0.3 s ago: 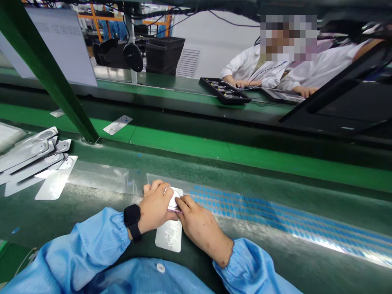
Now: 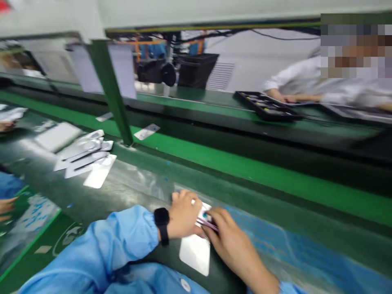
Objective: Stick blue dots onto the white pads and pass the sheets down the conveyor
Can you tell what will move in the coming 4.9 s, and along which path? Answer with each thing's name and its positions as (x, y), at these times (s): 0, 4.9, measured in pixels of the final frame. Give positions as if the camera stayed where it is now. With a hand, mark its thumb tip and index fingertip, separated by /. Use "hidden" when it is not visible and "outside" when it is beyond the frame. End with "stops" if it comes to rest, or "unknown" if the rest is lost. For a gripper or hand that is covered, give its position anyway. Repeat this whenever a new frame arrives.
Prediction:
silver sheet with round white pad: (197, 241) (149, 133)
left hand: (205, 239)/(200, 208) (96, 161)/(99, 157)

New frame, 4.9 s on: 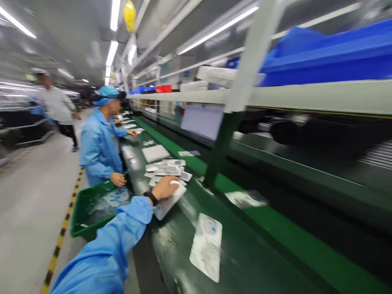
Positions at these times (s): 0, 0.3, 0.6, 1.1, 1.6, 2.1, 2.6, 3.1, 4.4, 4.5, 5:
silver sheet with round white pad: (170, 200) (184, 222) (198, 230) outside outside outside outside outside outside outside outside
left hand: (176, 185)/(179, 182) (194, 200)/(196, 195) (214, 213)/(217, 208) outside/(285, 285) outside outside outside outside outside outside outside

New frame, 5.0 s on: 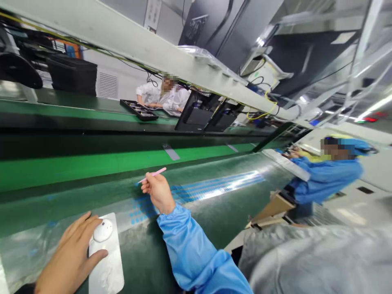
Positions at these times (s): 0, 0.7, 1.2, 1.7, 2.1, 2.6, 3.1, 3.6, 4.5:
pink tweezers: (153, 175) (120, 198) (122, 200) (122, 200) (123, 199) (122, 200) (130, 196) (116, 238) (116, 239)
silver sheet with round white pad: (105, 256) (90, 267) (93, 264) (93, 261) (93, 259) (96, 259) (97, 258) (93, 263) (92, 261)
blue dot sticker: (136, 185) (105, 225) (109, 227) (109, 227) (109, 226) (110, 227) (110, 224) stops
left hand: (102, 243)/(104, 221) (107, 251)/(108, 220) (106, 253)/(107, 220) (106, 253)/(106, 220) (106, 253)/(107, 221) (105, 252)/(109, 231) (107, 249)/(110, 229) (108, 249)/(105, 231) (107, 249)/(105, 232)
right hand: (144, 172)/(146, 181) (106, 206)/(114, 210) (108, 209)/(114, 215) (110, 208)/(114, 215) (111, 209)/(114, 215) (111, 210)/(113, 214) (120, 203)/(119, 210) (118, 235)/(108, 228) (117, 234)/(110, 233)

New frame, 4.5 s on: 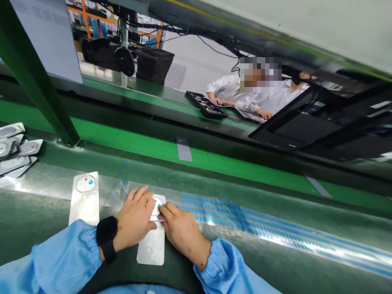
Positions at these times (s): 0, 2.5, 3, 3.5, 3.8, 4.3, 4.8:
pink tweezers: (160, 220) (160, 144) (179, 144) (206, 144) (214, 173) (183, 205) (194, 189)
silver sheet with round white pad: (152, 230) (96, 133) stops
silver sheet with dark gray back: (184, 149) (159, 142) (173, 143) (191, 144) (194, 168) (149, 225) (146, 228)
right hand: (162, 217)/(156, 212) (159, 149)/(166, 143) unknown

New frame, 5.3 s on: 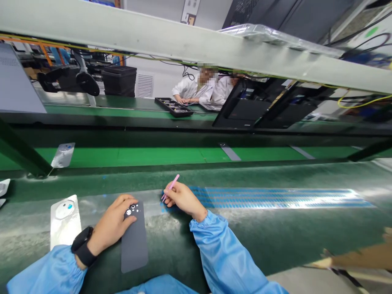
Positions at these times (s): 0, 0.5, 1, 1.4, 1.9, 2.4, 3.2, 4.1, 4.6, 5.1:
pink tweezers: (171, 187) (171, 188) (171, 188) (153, 189) (175, 182) (175, 182) (150, 192) stops
silver sheet with dark gray back: (134, 238) (139, 239) (144, 239) (143, 242) (125, 241) (136, 240) (140, 244) (139, 243) stops
blue dot sticker: hidden (162, 204) (161, 206) (143, 211) (162, 200) (162, 200) (140, 216) stops
left hand: (131, 215)/(138, 204) (137, 217)/(143, 208) (143, 233)/(144, 207) (142, 234)/(141, 212) (114, 213)/(123, 214) (138, 217)/(140, 197) (138, 235)/(142, 209) (137, 236)/(142, 212) (137, 236)/(141, 219) (136, 236)/(142, 219)
right hand: (160, 191)/(165, 193) (161, 190)/(166, 192) (159, 190)/(166, 194) (142, 190)/(149, 196) (167, 183)/(170, 188) (164, 183)/(169, 189) (139, 197)/(144, 203) (142, 199)/(144, 204) stops

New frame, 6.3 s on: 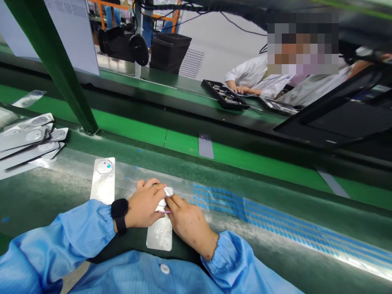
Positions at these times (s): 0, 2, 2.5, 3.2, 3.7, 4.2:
pink tweezers: (164, 211) (159, 202) (167, 182) (178, 157) (151, 125) hidden
silver sheet with dark gray back: (160, 220) (172, 202) (173, 200) (174, 175) (143, 121) (143, 121)
dark gray sheet with holes: (206, 145) (206, 145) (206, 145) (206, 145) (162, 121) (157, 119)
blue dot sticker: hidden hidden (158, 193) (164, 155) hidden hidden
right hand: (170, 209)/(164, 200) (157, 207)/(155, 197) (162, 206)/(164, 194) (168, 165)/(167, 163) (143, 133)/(156, 124) (148, 134)/(152, 130)

